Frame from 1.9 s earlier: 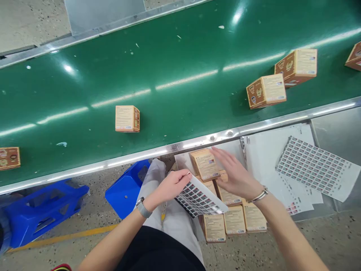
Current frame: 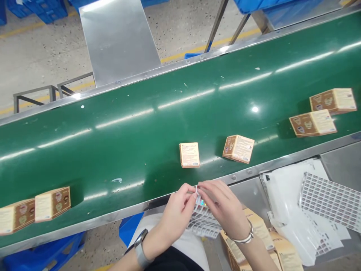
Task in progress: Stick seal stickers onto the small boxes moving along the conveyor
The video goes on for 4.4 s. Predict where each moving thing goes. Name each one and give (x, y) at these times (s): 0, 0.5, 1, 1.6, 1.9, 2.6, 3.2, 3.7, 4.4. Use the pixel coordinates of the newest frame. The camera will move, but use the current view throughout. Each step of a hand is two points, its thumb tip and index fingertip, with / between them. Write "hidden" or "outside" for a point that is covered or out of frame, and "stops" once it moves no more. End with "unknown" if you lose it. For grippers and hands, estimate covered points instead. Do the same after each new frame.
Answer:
sheet of seal stickers: (202, 218) (208, 201) (215, 186) (217, 181) (206, 179) (224, 173) (197, 245) outside hidden
left hand: (197, 194)/(197, 199) (205, 184)/(205, 192) (211, 174)/(211, 182) (214, 166)/(214, 172) (216, 166)/(216, 173) (228, 156)/(227, 164) (199, 221)/(198, 209) outside outside
right hand: (202, 191)/(196, 187) (212, 180)/(207, 181) (218, 173)/(215, 167) (231, 144)/(226, 147) (231, 140)/(227, 144) (263, 134)/(258, 138) (208, 217)/(201, 201) outside unknown

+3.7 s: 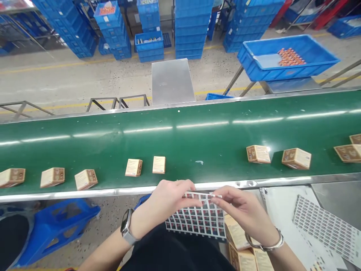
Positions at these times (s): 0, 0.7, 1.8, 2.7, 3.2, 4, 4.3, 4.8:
sheet of seal stickers: (197, 216) (203, 260) (166, 219) (173, 185) (179, 183) (199, 178) (192, 183) (191, 190)
left hand: (204, 201)/(193, 199) (215, 234)/(210, 238) (179, 202)/(173, 209) (193, 185)/(193, 186) (200, 182)/(202, 184) (206, 176)/(204, 181) (195, 177)/(195, 182) (196, 175)/(196, 180)
right hand: (210, 197)/(211, 202) (219, 231)/(220, 238) (192, 206)/(186, 202) (204, 162)/(203, 167) (211, 162)/(211, 166) (208, 174)/(206, 171) (204, 176)/(200, 173) (208, 174)/(206, 175)

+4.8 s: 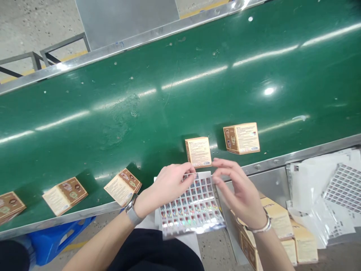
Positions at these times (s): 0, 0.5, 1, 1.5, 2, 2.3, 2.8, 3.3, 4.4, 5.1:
sheet of seal stickers: (189, 205) (179, 177) (187, 174) (196, 170) (216, 210) (187, 259) (200, 239) (213, 225) (195, 193) (215, 213)
left hand: (194, 175)/(194, 182) (201, 177)/(199, 179) (212, 173)/(209, 176) (221, 168)/(218, 172) (223, 197)/(223, 198) (202, 222)/(197, 225) (205, 213)/(207, 221) (208, 195)/(211, 201) (222, 182)/(229, 178) (208, 199)/(206, 203)
right hand: (215, 175)/(211, 177) (218, 145)/(216, 149) (228, 142)/(226, 145) (239, 136)/(242, 135) (232, 198)/(226, 191) (206, 222)/(202, 216) (215, 217)/(210, 218) (223, 177)/(223, 181) (224, 148)/(232, 144) (219, 197)/(219, 201)

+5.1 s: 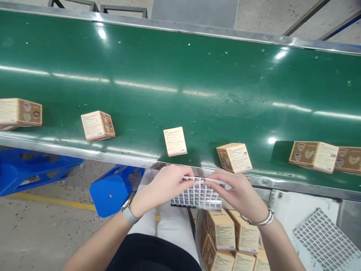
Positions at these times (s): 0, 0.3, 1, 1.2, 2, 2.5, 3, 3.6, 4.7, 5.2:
sheet of seal stickers: (196, 194) (189, 195) (187, 179) (188, 179) (198, 186) (186, 193) (170, 194) (163, 191) (188, 186) (196, 176)
left hand: (194, 181)/(190, 185) (191, 181)/(187, 186) (186, 176)/(183, 179) (192, 177)/(190, 177) (205, 176)/(207, 179) (189, 177)/(186, 180) (177, 174)/(173, 183) (168, 170)/(169, 180) (189, 173)/(185, 181) (196, 172)/(193, 176)
right hand: (206, 181)/(204, 186) (203, 177)/(199, 180) (211, 152)/(208, 154) (212, 143)/(210, 146) (228, 141)/(237, 142) (196, 175)/(192, 177) (184, 171)/(180, 174) (176, 169)/(173, 173) (215, 155)/(212, 156) (218, 138)/(216, 141)

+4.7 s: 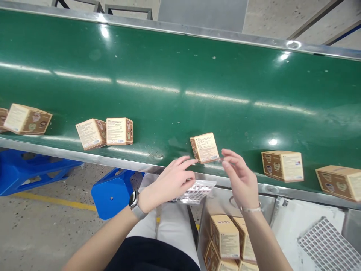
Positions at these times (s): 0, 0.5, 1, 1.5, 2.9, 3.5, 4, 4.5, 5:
sheet of seal stickers: (193, 192) (200, 181) (194, 179) (184, 205) (171, 176) (183, 178) (184, 197) (191, 203) (204, 189)
left hand: (194, 179)/(190, 186) (201, 177)/(197, 181) (210, 178)/(206, 183) (189, 185)/(187, 189) (175, 172)/(172, 173) (185, 173)/(185, 174) (184, 184)/(186, 186) (195, 183)/(194, 192) (197, 183)/(195, 190)
right hand: (222, 162)/(218, 162) (224, 144)/(221, 146) (234, 142)/(242, 142) (192, 183)/(189, 187) (194, 142)/(193, 146) (210, 140)/(218, 140) (190, 183)/(193, 190) (203, 186)/(194, 185) (214, 149)/(214, 150)

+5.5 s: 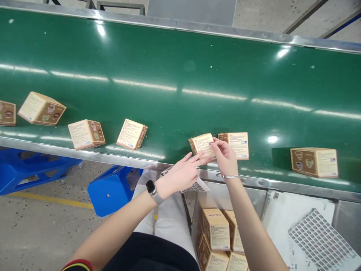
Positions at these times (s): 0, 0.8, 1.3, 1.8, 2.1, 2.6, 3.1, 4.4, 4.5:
sheet of seal stickers: (192, 184) (200, 192) (191, 197) (176, 191) (177, 191) (183, 174) (185, 175) (189, 197) (188, 204)
left hand: (196, 174)/(194, 180) (210, 176)/(208, 183) (191, 181)/(193, 185) (179, 177)/(177, 187) (180, 176)/(176, 188) (177, 169)/(175, 177) (186, 169)/(185, 175) (190, 177)/(190, 179) (188, 176)/(184, 183)
right hand: (212, 143)/(212, 147) (230, 142)/(237, 140) (195, 181)/(194, 186) (187, 177)/(182, 179) (189, 177)/(185, 178) (206, 153)/(205, 154) (209, 145)/(207, 148) (202, 179)/(198, 186) (200, 179)/(197, 186)

